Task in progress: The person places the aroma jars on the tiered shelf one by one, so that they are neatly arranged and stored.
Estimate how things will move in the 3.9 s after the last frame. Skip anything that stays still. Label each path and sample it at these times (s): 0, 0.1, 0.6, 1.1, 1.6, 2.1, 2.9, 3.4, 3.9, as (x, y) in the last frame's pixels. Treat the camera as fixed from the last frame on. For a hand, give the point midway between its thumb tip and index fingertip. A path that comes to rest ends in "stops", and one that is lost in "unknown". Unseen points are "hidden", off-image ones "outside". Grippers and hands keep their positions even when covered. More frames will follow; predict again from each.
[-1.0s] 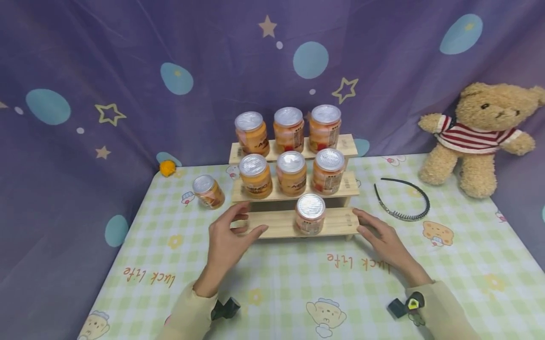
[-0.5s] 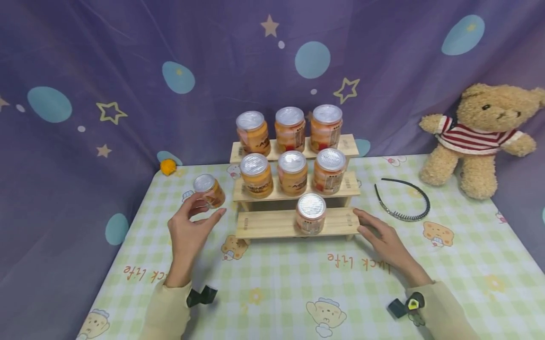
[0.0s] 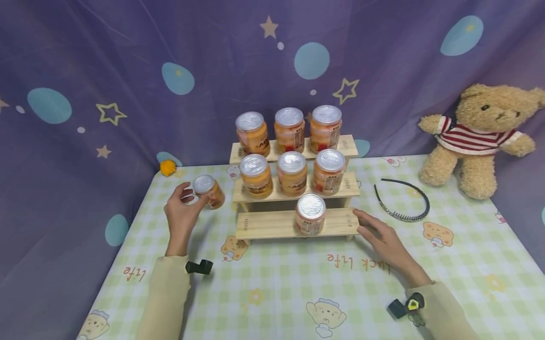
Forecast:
orange aroma jar with silver lid: (209, 192) (209, 192) (209, 192) (208, 193) (204, 195) (199, 196) (240, 207) (264, 213) (274, 216)
left hand: (194, 189) (195, 188) (198, 186) (199, 186) (195, 187) (190, 190) (234, 202) (261, 208) (272, 211)

